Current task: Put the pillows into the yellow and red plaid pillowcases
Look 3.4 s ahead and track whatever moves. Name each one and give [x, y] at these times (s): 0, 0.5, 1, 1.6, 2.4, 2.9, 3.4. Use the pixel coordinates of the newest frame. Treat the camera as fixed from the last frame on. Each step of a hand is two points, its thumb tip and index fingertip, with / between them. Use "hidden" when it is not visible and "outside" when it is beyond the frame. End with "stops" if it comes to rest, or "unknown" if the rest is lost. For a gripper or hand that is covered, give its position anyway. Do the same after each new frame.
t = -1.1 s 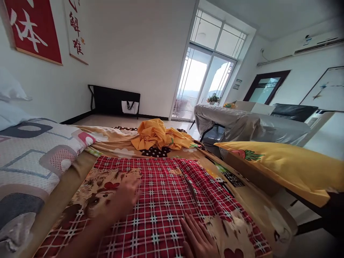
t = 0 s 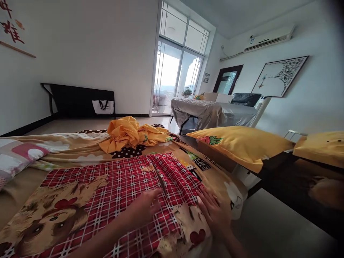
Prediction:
red plaid pillowcase: [118, 201] [120, 197] [120, 195] [119, 195] [122, 195] stops
left hand: [160, 203]/[164, 192] [162, 183]/[165, 183] [160, 185]/[164, 185] [159, 187]/[163, 186] [159, 187]/[163, 186] [159, 185]/[162, 185] [170, 193]/[177, 183]
right hand: [198, 203]/[195, 192] [204, 186]/[200, 187] [190, 171]/[191, 174] [164, 161]/[165, 157] [160, 161]/[162, 156] [167, 178]/[165, 171] [207, 197]/[200, 188]

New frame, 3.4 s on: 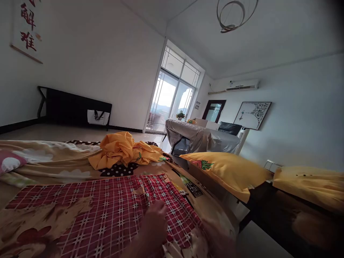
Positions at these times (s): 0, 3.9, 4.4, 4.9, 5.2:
red plaid pillowcase: [105, 217] [95, 253] stops
white pillow with pink and grey pattern: [8, 161] hidden [127, 176] [124, 177] [124, 178]

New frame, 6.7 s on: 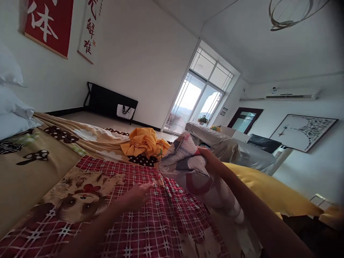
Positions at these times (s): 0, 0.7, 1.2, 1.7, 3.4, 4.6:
red plaid pillowcase: [124, 215] [131, 201] [126, 202] [121, 204] [120, 203] [118, 203]
white pillow with pink and grey pattern: [199, 176] [208, 184] [202, 184] [199, 190] [204, 196] [203, 199]
left hand: [148, 196]/[155, 186] [168, 194]/[166, 194] [169, 198]/[165, 194] [155, 187]/[155, 188] [170, 186]/[169, 188] [164, 179]/[162, 175]
right hand: [194, 163]/[190, 159] [195, 170]/[192, 167] [196, 168]/[196, 165] [182, 178]/[179, 176] [193, 216]/[179, 191] [170, 175]/[171, 178]

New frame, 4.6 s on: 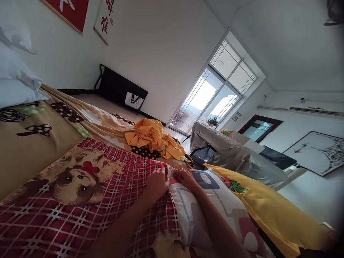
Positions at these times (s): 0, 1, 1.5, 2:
white pillow with pink and grey pattern: [207, 208] [208, 201] [210, 205] [212, 227]
left hand: [167, 179]/[165, 174] [180, 196]/[177, 191] unknown
right hand: [173, 174]/[173, 177] [187, 209]/[178, 194] [196, 212]/[185, 197] [172, 232]/[166, 213]

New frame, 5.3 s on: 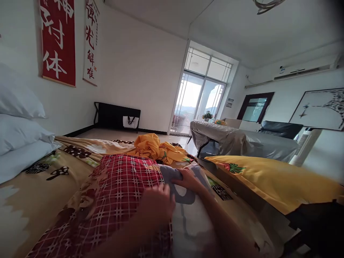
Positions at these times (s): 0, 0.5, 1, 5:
red plaid pillowcase: [119, 201] [116, 195] [121, 199] [110, 148]
white pillow with pink and grey pattern: [185, 211] [184, 210] [183, 212] [116, 193]
left hand: [171, 196]/[167, 195] [166, 164]/[165, 165] [171, 173]/[170, 171] [89, 175]/[88, 179]
right hand: [171, 180]/[172, 175] [173, 188]/[176, 194] [170, 179]/[167, 173] [144, 197]/[144, 190]

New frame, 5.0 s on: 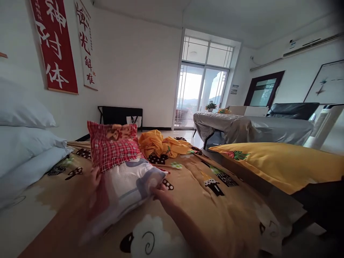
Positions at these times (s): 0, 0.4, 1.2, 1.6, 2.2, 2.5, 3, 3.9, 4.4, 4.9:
red plaid pillowcase: [114, 147] [109, 155] [114, 164] [115, 161] [115, 158] [115, 156] [116, 152] [116, 154] [113, 157] [115, 158]
white pillow with pink and grey pattern: [125, 186] [122, 187] [111, 218] [118, 199] [123, 187] [118, 184] [123, 183] [119, 189] [117, 195] [121, 197]
right hand: [150, 188]/[150, 183] [163, 179]/[164, 176] [170, 197]/[171, 198] [85, 230]/[80, 213] [108, 203]/[108, 192] [121, 186]/[119, 180] [123, 175]/[122, 174] [122, 191]/[126, 173] [122, 195]/[116, 177] [130, 182]/[131, 177]

